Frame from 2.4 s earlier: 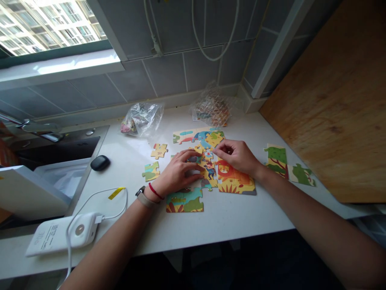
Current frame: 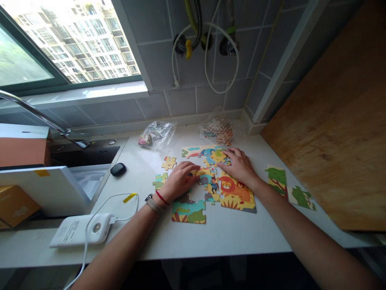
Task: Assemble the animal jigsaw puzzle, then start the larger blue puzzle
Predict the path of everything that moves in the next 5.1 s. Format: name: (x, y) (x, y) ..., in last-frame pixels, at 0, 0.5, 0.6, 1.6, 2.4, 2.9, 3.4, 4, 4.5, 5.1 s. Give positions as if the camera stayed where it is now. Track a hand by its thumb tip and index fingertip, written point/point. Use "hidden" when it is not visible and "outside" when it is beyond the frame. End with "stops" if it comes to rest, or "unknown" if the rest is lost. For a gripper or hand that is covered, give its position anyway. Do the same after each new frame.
green and yellow edge puzzle piece: (160, 180) (160, 180) (160, 180) (199, 207) (215, 214) (217, 216) (219, 220) hidden hidden hidden
lion puzzle section: (237, 193) (237, 193) (237, 193) (237, 193) (237, 193) (237, 193) (237, 193) (231, 194) (235, 206) (235, 207)
left hand: (198, 175)/(201, 168) (165, 159)/(168, 153) (159, 158)/(160, 154) (203, 207)/(204, 195) (210, 223)/(217, 218) (211, 230)/(217, 215) (217, 248)/(220, 211) (219, 248)/(221, 213) (219, 249)/(221, 213) (220, 246)/(218, 210)
right hand: (219, 163)/(221, 152) (221, 161)/(221, 152) (221, 161)/(221, 152) (221, 162)/(221, 152) (221, 162)/(220, 152) (221, 162)/(220, 152) (223, 162)/(222, 151) (223, 193)/(220, 176) (232, 195)/(222, 183) (231, 193)/(220, 183)

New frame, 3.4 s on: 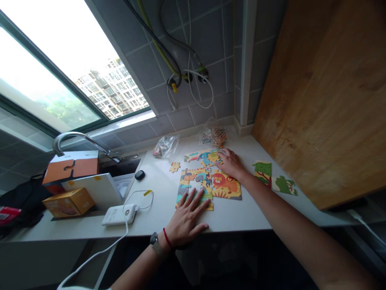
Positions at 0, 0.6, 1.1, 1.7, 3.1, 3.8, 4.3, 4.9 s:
lion puzzle section: (226, 186) (221, 186) (224, 195) (222, 195) (220, 198) (220, 198) (222, 195) (223, 194)
left hand: (208, 226)/(210, 198) (209, 226)/(209, 199) (209, 226)/(208, 198) (209, 224)/(208, 198) (208, 223)/(206, 197) (205, 218)/(203, 198) (204, 221)/(198, 196) (195, 208)/(195, 192)
right hand: (216, 161)/(216, 153) (215, 186)/(214, 173) (222, 187)/(215, 179) (220, 185)/(213, 178) (229, 179)/(223, 175) (223, 185)/(220, 178) (220, 200)/(212, 186) (219, 200)/(212, 187)

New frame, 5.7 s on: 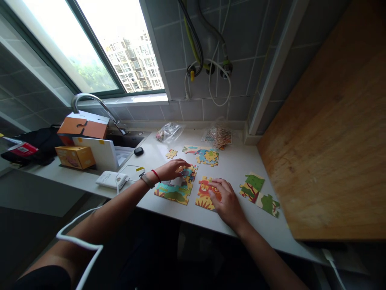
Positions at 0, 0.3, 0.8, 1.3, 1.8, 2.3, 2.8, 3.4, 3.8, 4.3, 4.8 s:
teal and gray puzzle piece: (186, 172) (187, 173) (176, 180) (174, 183) (175, 183) hidden hidden hidden hidden (180, 180) (180, 180)
left hand: (182, 174)/(191, 168) (184, 175)/(191, 168) (175, 182)/(182, 177) (174, 183)/(181, 181) (172, 183)/(180, 181) (175, 186)/(180, 182) (181, 192)/(186, 175) (190, 188)/(194, 169) (185, 177)/(189, 165) (173, 158)/(173, 149) (172, 159)/(172, 152)
right hand: (212, 190)/(208, 184) (211, 191)/(207, 185) (210, 191)/(206, 186) (210, 191)/(206, 187) (210, 191)/(206, 188) (210, 191)/(206, 189) (210, 191)/(206, 189) (210, 191)/(206, 189) (211, 191)/(206, 188) (211, 191)/(207, 188) (205, 198)/(202, 190)

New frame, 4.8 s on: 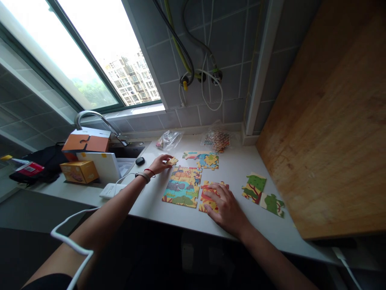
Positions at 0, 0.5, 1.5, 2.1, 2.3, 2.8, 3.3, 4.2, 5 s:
yellow puzzle piece: (173, 161) (170, 162) (204, 173) (213, 182) (211, 190) (197, 180) (199, 184) (195, 180) (196, 180)
lion puzzle section: (211, 197) (211, 197) (216, 191) stops
left hand: (173, 166)/(173, 159) (172, 166)/(169, 156) (204, 171)/(196, 174) (208, 185)/(209, 179) (194, 172)/(197, 171) (191, 179)/(196, 181) (192, 182)/(196, 183) (190, 184)/(195, 185) (192, 191)/(199, 188)
right hand: (208, 203)/(204, 195) (205, 210)/(202, 197) (215, 194)/(214, 185) (219, 186)/(218, 177) (215, 188)/(216, 186) (200, 174)/(205, 177) (205, 178)/(209, 182) (208, 171)/(208, 175) (208, 172)/(204, 173)

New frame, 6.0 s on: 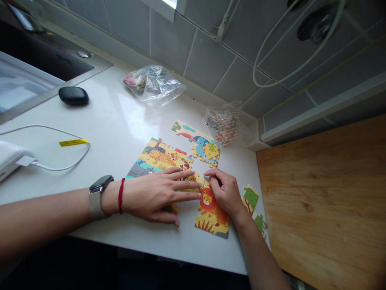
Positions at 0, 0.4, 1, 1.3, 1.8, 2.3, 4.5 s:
left hand: (180, 222)/(204, 197) (182, 221)/(203, 200) (183, 217)/(201, 200) (185, 216)/(198, 201) (185, 210)/(196, 200) (186, 200)/(197, 174) unknown
right hand: (212, 177)/(204, 177) (211, 176)/(204, 176) (211, 172)/(205, 172) (212, 171)/(205, 170) (213, 171)/(207, 170) (216, 173)/(208, 171) (210, 203)/(210, 188)

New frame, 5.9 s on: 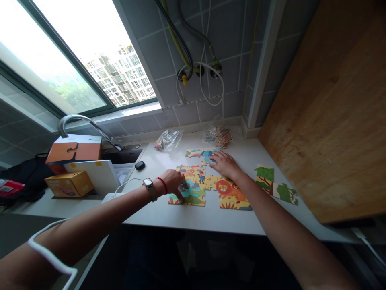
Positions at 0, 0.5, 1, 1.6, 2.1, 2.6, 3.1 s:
elephant puzzle section: (205, 156) (205, 156) (209, 157) (210, 162) stops
left hand: (182, 201)/(179, 183) (191, 160)/(191, 155) (200, 155)/(202, 152) (198, 159)/(206, 158) (201, 162)/(205, 158) (199, 162)/(203, 159) (199, 163)/(202, 160)
right hand: (210, 164)/(209, 158) (212, 163)/(210, 159) (218, 156)/(218, 153) (218, 157)/(216, 155) (214, 160)/(214, 154) stops

